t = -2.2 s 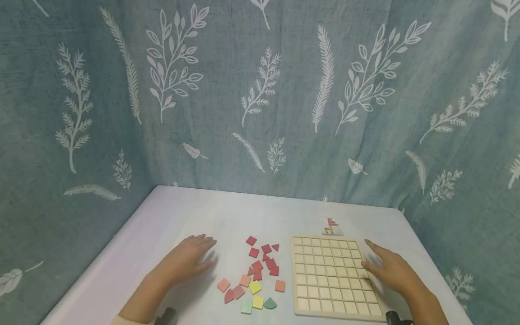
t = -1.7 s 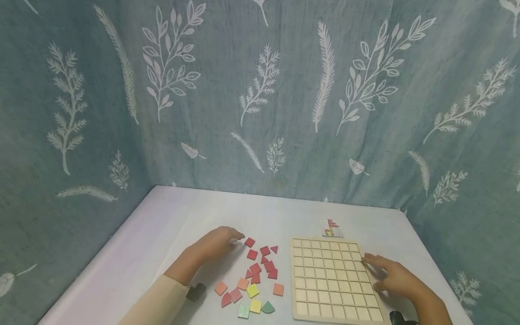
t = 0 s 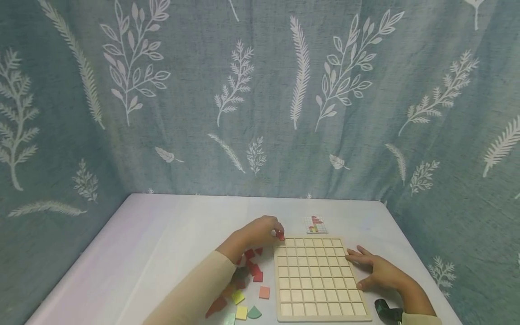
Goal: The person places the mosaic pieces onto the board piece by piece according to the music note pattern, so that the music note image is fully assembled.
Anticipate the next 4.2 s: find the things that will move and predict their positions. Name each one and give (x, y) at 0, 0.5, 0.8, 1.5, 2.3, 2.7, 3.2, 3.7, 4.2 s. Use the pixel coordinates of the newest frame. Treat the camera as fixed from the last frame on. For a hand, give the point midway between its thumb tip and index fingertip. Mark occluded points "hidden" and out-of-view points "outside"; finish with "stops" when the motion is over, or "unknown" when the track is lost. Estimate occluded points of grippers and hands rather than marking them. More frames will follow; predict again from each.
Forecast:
red square tile: (280, 236) (298, 238) (304, 240) (309, 241) stops
left hand: (274, 237) (292, 238) (298, 240) (303, 241) (303, 241) (302, 242) (291, 239) (269, 243) (251, 247)

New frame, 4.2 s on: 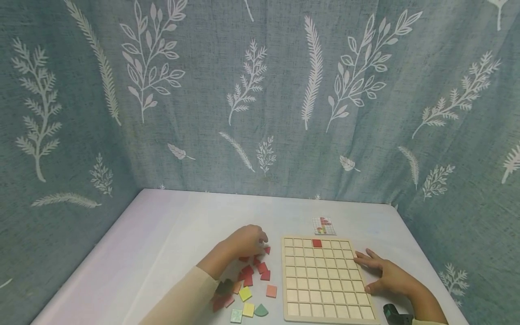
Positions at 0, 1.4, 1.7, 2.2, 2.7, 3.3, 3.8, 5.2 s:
red triangle tile: (267, 250) (284, 241) (296, 242) (311, 241) (325, 240) stops
left hand: (259, 246) (279, 244) (290, 246) (310, 244) (319, 242) (320, 245) (319, 244) (268, 246)

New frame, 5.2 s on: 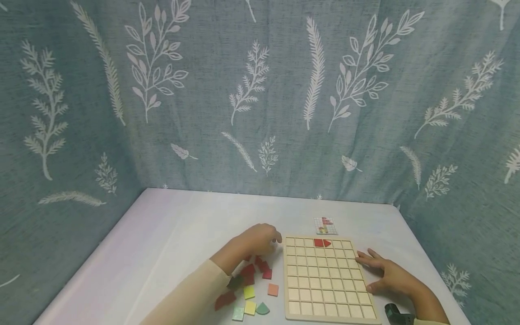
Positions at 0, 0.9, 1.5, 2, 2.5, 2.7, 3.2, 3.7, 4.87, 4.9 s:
red square tile: hidden (260, 249) (269, 248) (282, 245) (296, 246) (301, 247) (313, 249) (321, 251) stops
left hand: (270, 244) (255, 251) (264, 253) (275, 246) (290, 248) (295, 247) (307, 250) (313, 252) (304, 250) (303, 250)

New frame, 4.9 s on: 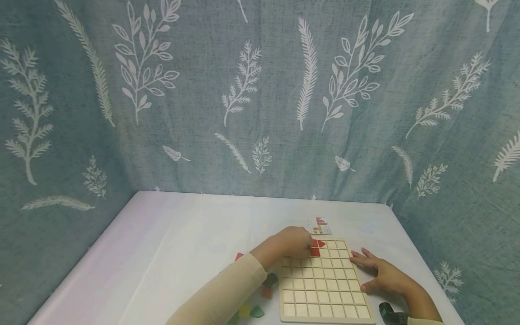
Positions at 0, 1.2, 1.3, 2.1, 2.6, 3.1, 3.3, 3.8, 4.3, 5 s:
red square tile: (258, 269) (258, 269) (258, 269) (264, 259) (270, 252) (284, 248) (291, 247) (314, 247) (326, 250) (326, 253)
left hand: (297, 251) (262, 261) (261, 264) (257, 261) (262, 254) (275, 249) (284, 249) (304, 248) (317, 251) (316, 253)

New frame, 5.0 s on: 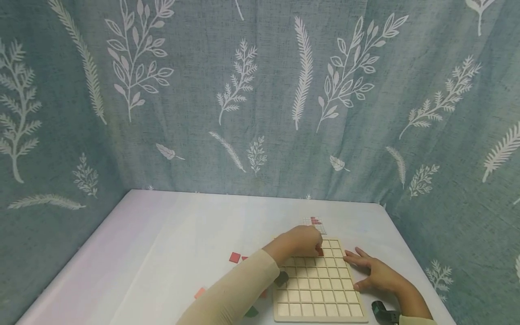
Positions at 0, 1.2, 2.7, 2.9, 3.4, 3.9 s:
red triangle tile: (246, 260) (246, 260) hidden (243, 252) (263, 244) (305, 241)
left hand: (310, 252) (264, 250) (238, 254) (237, 254) (256, 247) (296, 246)
right hand: (341, 270) (335, 252) (329, 255) unknown

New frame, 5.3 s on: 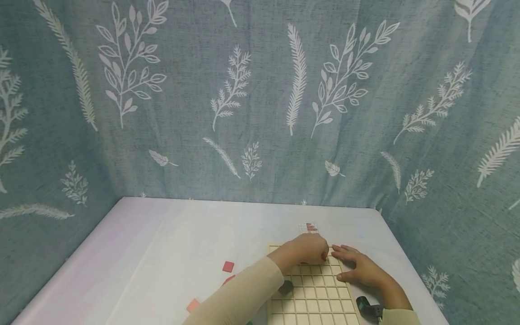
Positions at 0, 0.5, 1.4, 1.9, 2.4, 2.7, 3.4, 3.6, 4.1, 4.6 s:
red square tile: (231, 283) (231, 283) (231, 283) (231, 283) (231, 283) (231, 283) (240, 279) (250, 273) (282, 269) (297, 273)
left hand: (316, 260) (315, 261) (291, 255) (271, 264) (240, 271) (227, 283) (232, 284) (243, 277) (274, 271) (291, 275)

